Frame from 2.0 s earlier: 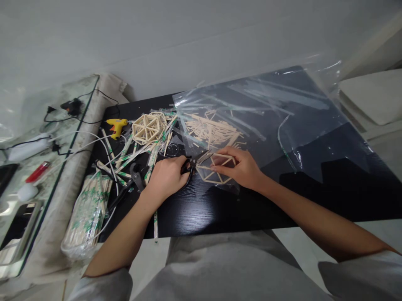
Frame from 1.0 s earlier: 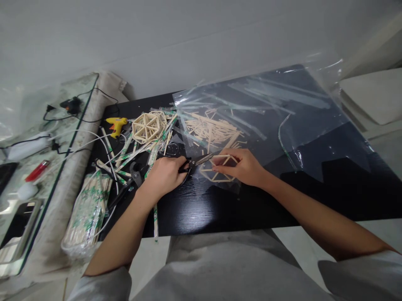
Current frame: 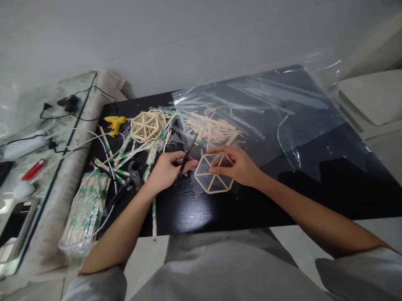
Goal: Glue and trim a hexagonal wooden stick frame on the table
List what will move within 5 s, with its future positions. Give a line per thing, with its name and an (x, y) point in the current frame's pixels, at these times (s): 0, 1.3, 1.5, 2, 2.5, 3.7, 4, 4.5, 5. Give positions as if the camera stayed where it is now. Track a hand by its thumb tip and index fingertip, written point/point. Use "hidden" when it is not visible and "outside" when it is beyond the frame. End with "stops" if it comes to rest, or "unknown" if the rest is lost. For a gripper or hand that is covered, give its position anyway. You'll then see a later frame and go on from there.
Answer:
hexagonal stick frame with clear film: (215, 172) (215, 158) (216, 158) (215, 161) (215, 160) (213, 169) (212, 172) (213, 170) (216, 160)
left hand: (198, 163)/(193, 166) (195, 158)/(187, 164) (190, 157)/(180, 163) (187, 162)/(180, 167) (186, 163)/(181, 168) (195, 156)/(191, 165) (197, 163)/(192, 166) (198, 162)/(192, 166) (201, 164)/(195, 168)
right hand: (210, 172)/(207, 154) (215, 158)/(216, 151) (215, 159)/(216, 152) (213, 162)/(213, 156) (212, 164)/(210, 157) (210, 170)/(208, 165) (209, 174)/(208, 168) (211, 170)/(206, 149) (214, 154)/(216, 149)

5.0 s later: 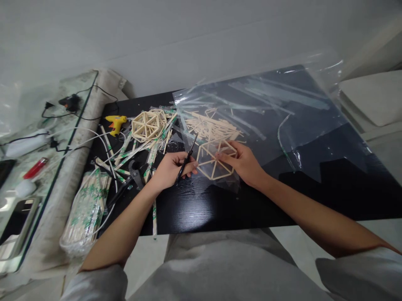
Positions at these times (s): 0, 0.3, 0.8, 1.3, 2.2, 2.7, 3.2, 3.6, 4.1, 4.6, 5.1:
black-handled scissors: (187, 158) (184, 155) (177, 151) (174, 151) (177, 151) (184, 154) (185, 154) (186, 153) (186, 151) (192, 157) (195, 159)
hexagonal stick frame with clear film: (217, 160) (214, 155) (208, 153) (206, 148) (208, 152) (213, 157) (215, 157) (216, 157) (220, 146) (215, 155) (214, 158)
left hand: (202, 164)/(195, 168) (200, 159)/(193, 163) (193, 153)/(188, 157) (188, 150)/(185, 154) (193, 154)/(188, 157) (198, 159)/(191, 161) (199, 159)/(193, 162) (199, 159)/(193, 161) (188, 156)/(181, 157) (190, 160)/(187, 153) (188, 163)/(190, 157)
right hand: (215, 153)/(217, 148) (225, 140)/(217, 147) (214, 162)/(211, 150) (212, 163)/(210, 153) (213, 161)/(213, 158) (211, 162)/(214, 160) (213, 160)/(215, 161) (212, 160)/(215, 159) (220, 148)/(222, 143) (216, 152)/(213, 152) (211, 163)/(212, 164)

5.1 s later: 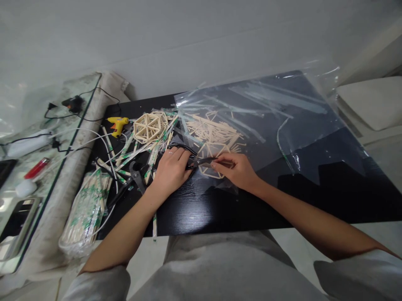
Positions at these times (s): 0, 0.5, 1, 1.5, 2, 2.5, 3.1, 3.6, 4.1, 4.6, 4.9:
black-handled scissors: (195, 161) (194, 159) (193, 158) (191, 158) (181, 154) (179, 156) (179, 155) (177, 157) (174, 160) stops
hexagonal stick frame with clear film: (214, 161) (214, 160) (215, 157) (216, 157) (217, 154) (222, 149) (216, 152) (213, 160) (212, 166) stops
left hand: (188, 165)/(190, 159) (186, 163)/(188, 157) (185, 162)/(186, 156) (185, 161)/(184, 155) (187, 158)/(172, 161) (183, 161)/(173, 160) (182, 160)/(171, 159) (185, 157)/(176, 159) (198, 159)/(191, 168) (153, 134)/(152, 135) (145, 133)/(145, 135)
right hand: (211, 165)/(212, 166) (213, 162)/(213, 165) (214, 159)/(213, 160) (214, 159)/(213, 159) (216, 161)/(215, 144) (220, 157)/(225, 137) (216, 157)/(218, 146) (212, 163)/(214, 161) (214, 166)/(212, 172) stops

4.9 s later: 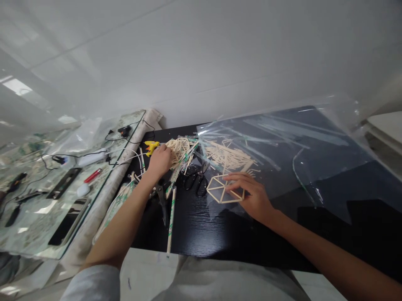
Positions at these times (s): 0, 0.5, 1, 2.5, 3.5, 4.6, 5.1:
hexagonal stick frame with clear film: (225, 188) (228, 180) (227, 182) (195, 184) stops
hexagonal wooden stick frame: (175, 151) (168, 162) (195, 185) stops
left hand: (173, 154)/(172, 156) (176, 163)/(173, 167) (207, 184)/(198, 191) (184, 155)/(169, 147) (186, 159)/(176, 144) (181, 153)/(165, 144) (189, 150)/(176, 136)
right hand: (227, 188)/(227, 191) (232, 182)/(230, 182) (232, 182)/(228, 185) (230, 185)/(226, 177) stops

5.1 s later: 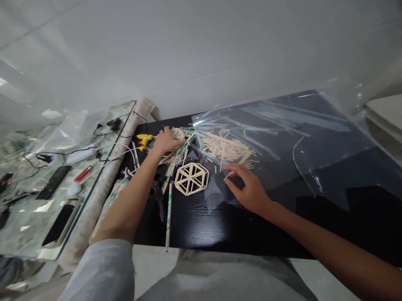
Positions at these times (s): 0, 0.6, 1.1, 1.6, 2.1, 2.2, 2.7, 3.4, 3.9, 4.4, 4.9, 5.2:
left hand: (184, 143)/(169, 128) (161, 143)/(163, 138) unknown
right hand: (228, 178)/(223, 171) (227, 179)/(222, 172) (227, 179)/(222, 172) (227, 179)/(222, 172) (226, 179)/(221, 173) (226, 180)/(221, 173) (219, 199)/(212, 183) (219, 192)/(217, 193) (232, 175)/(223, 170) (242, 172)/(227, 163) (239, 171)/(227, 164) (239, 170)/(227, 164)

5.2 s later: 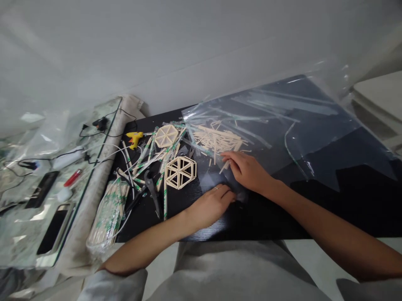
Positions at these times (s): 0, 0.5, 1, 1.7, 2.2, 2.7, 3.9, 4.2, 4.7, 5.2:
large clear plastic sheet: (273, 130) (273, 130) (273, 130) (270, 128) (271, 127) (269, 127) (264, 129) stops
small clear plastic offcut: hidden (210, 193) (210, 193) (210, 182) (211, 183) (212, 189) (215, 192) (209, 194) (215, 181) (217, 184)
left hand: (229, 200)/(233, 201) (141, 140)/(142, 140) (181, 177)/(180, 177) (210, 194)/(211, 181) (202, 191)/(213, 185) (206, 194)/(214, 188) (211, 198)/(212, 194) (206, 196)/(201, 192) (213, 182)/(210, 177) (219, 182)/(214, 189)
right hand: (232, 161)/(219, 157) (219, 180)/(211, 170) (214, 200)/(206, 178) (220, 171)/(218, 173) (221, 168)/(219, 171) (223, 163)/(222, 166) (236, 158)/(230, 158) (239, 160)/(238, 158) (229, 171)/(222, 161) (225, 187)/(216, 172)

